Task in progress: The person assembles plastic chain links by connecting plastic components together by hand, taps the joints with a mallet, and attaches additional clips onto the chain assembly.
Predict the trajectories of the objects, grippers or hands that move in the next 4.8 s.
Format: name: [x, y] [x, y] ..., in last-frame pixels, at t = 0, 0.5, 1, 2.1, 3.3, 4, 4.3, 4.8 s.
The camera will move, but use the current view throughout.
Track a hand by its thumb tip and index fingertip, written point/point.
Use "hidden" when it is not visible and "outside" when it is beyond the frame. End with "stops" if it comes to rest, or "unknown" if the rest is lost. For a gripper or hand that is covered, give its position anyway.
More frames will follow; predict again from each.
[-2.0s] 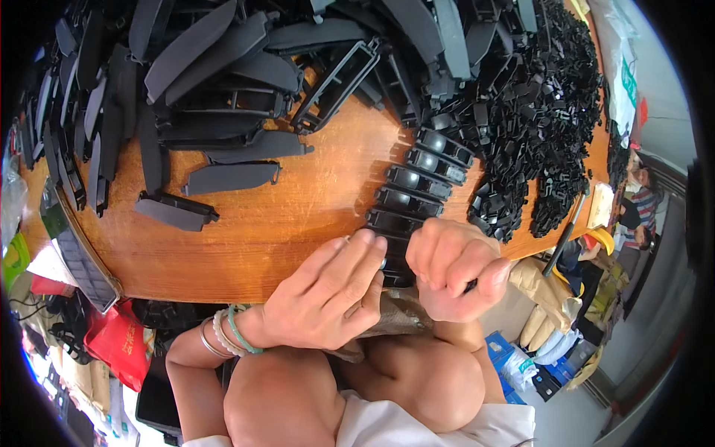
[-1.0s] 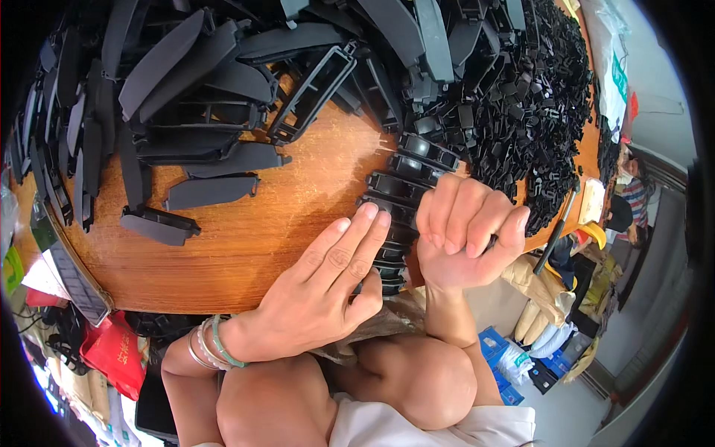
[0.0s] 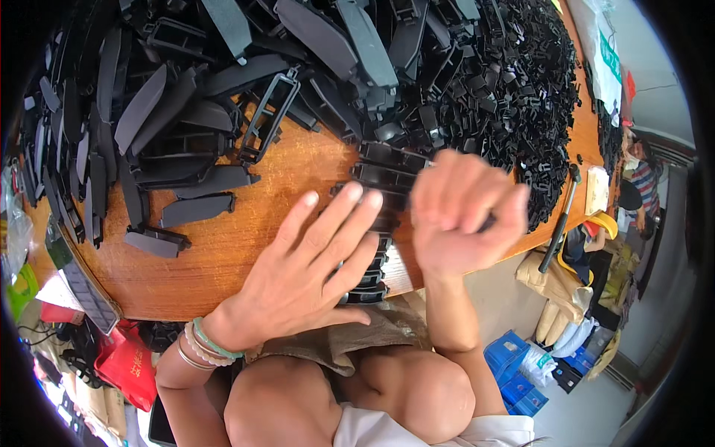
row of assembled black plastic links: [382, 215] [382, 215] [382, 215] [339, 258] hidden hidden hidden hidden
long black plastic link: hidden hidden hidden hidden [369, 299] [382, 288] [377, 292] [376, 293]
left hand: [362, 320]/[363, 241] [371, 314]/[369, 227] [370, 308]/[378, 223] [336, 309]/[354, 264] [371, 307]/[373, 272] [399, 279]/[399, 245] [394, 274]/[391, 240] [377, 269]/[384, 266]
right hand: [535, 183]/[470, 232] [521, 144]/[454, 202] [528, 127]/[463, 176] [397, 238]/[386, 209] [498, 247]/[506, 239] [482, 235]/[493, 240] [489, 239]/[500, 237] [395, 279]/[395, 263]

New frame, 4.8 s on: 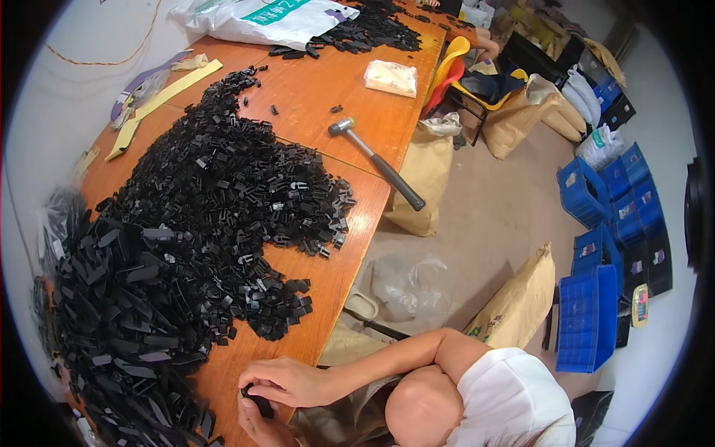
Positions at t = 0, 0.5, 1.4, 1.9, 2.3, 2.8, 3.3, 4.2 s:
long black plastic link: [259, 402] [261, 399] [256, 397] [254, 406] [255, 424] [245, 410] stops
long black plastic link: [214, 445] [214, 445] [214, 445] [214, 445] [214, 445] outside [237, 422] [273, 404]
left hand: [240, 396]/[261, 386] [258, 394]/[255, 376] [253, 392]/[259, 364] [255, 397]/[260, 370] [246, 433]/[248, 425] [231, 443]/outside [246, 433]/[211, 420] [283, 417]/[253, 386]
right hand: [252, 393]/[246, 387] [265, 385]/[254, 382] [272, 379]/[258, 376] [283, 392]/[261, 388] [287, 405]/[263, 400] [243, 321]/[234, 317] [248, 334]/[237, 336] [264, 390]/[251, 387]

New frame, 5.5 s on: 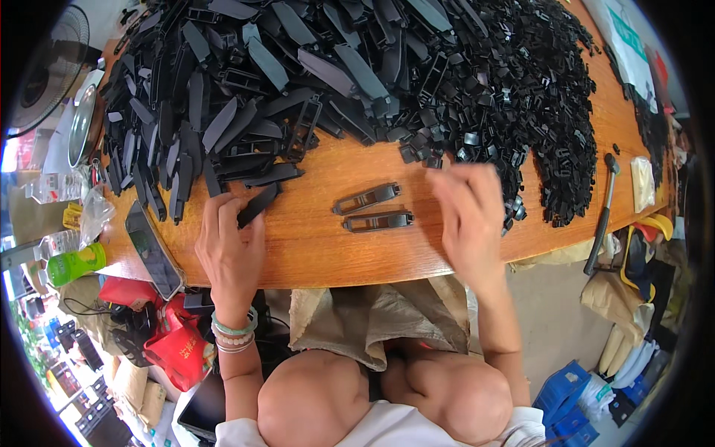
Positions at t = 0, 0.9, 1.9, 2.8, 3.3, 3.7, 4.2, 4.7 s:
long black plastic link: [258, 205] [366, 247] [381, 215] stops
long black plastic link: [274, 174] [274, 174] [278, 194] [345, 244] [357, 244] [356, 280] [374, 238] [373, 237]
long black plastic link: [304, 127] [304, 127] [304, 127] [304, 127] [304, 127] [304, 127] [292, 135] [321, 234]
left hand: [254, 214]/[242, 201] [356, 239]/[383, 207] [271, 208]/[276, 192] [334, 239]/[350, 207] [359, 260]/[355, 210] [349, 261]/[373, 253] [297, 153]/[285, 127] [311, 235]/[321, 191]
right hand: [434, 192]/[433, 177] [387, 241]/[389, 221] [426, 213]/[421, 194] [396, 232]/[387, 210] [379, 242]/[380, 215] [394, 265]/[379, 238] [422, 229]/[425, 211] [383, 208]/[385, 193]

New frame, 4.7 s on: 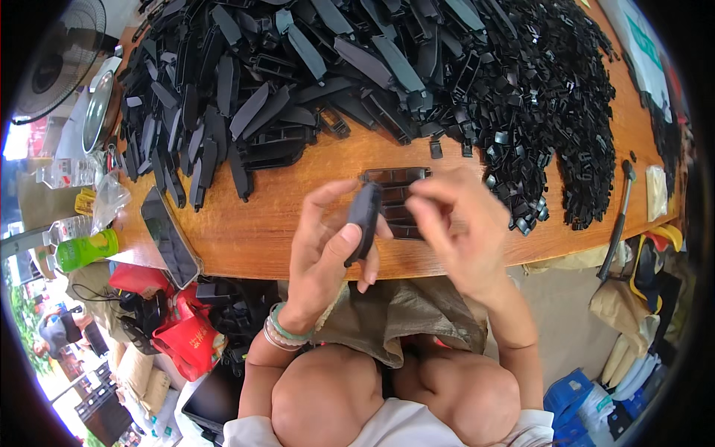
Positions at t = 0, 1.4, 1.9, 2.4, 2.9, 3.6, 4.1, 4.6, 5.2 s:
long black plastic link: [363, 223] [391, 285] [432, 234] stops
long black plastic link: [274, 154] [274, 154] [294, 169] [399, 236] [412, 236] [437, 234] [434, 256] [441, 276] [446, 242]
left hand: [350, 224]/[361, 180] [378, 252]/[397, 255] [287, 184]/[283, 160] [388, 243]/[396, 204] [400, 243]/[401, 204] [413, 248]/[411, 218] [398, 240]/[411, 224] [375, 157]/[391, 138] [354, 150]/[368, 115]
right hand: [423, 201]/[427, 186] [429, 281]/[425, 254] [452, 180]/[464, 171] [433, 208]/[448, 191] [427, 228]/[436, 200] [437, 262]/[458, 218] [446, 256]/[456, 225] [445, 287]/[455, 266] [520, 191]/[533, 183]

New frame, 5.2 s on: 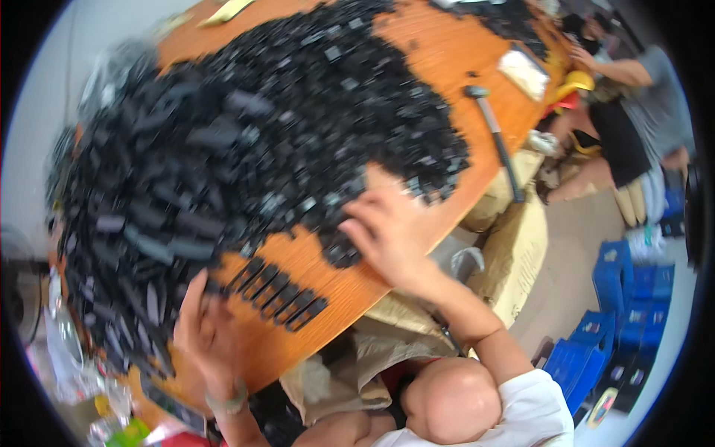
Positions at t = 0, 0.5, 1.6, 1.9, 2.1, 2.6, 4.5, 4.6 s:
long black plastic link: [212, 299] [225, 315] [301, 308] [299, 321] [297, 318] [313, 328] [308, 322] [308, 322]
long black plastic link: hidden hidden [199, 279] [199, 279] [199, 279] [199, 279] [247, 305] [247, 306]
left hand: [212, 298]/[200, 275] [210, 327]/[205, 307] [289, 323]/[301, 286] [311, 330]/[292, 301] [297, 327]/[293, 299] [313, 331]/[292, 291] [252, 312]/[252, 275] [253, 313]/[253, 275]
right hand: [350, 227]/[353, 214] [328, 227]/[328, 209] [307, 289]/[307, 282] [317, 300]/[312, 292] [323, 306]/[319, 298] [322, 315]/[310, 314] [260, 289]/[253, 277] [259, 291]/[250, 278]

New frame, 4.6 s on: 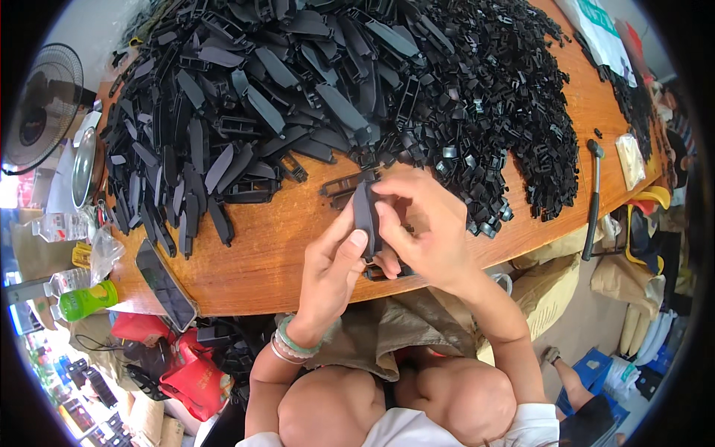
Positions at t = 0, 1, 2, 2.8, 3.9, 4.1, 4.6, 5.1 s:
mallet with black grip: [594, 197] [594, 197] [594, 197] [469, 308] [462, 286] [472, 279] [450, 258] [439, 241]
long black plastic link: [365, 218] [370, 231] [400, 273] stops
left hand: [357, 228]/[366, 189] [364, 246]/[360, 200] [377, 292]/[387, 280] [375, 292]/[388, 275] [379, 293]/[386, 273] [381, 292]/[388, 273] [390, 293]/[382, 257] [389, 300]/[363, 238]
right hand: [379, 208]/[383, 191] [388, 231]/[384, 201] [564, 207]/[575, 196] [483, 326]/[474, 293] [484, 311]/[464, 272] [483, 304]/[466, 262] [475, 291]/[454, 245] [464, 270]/[442, 228]

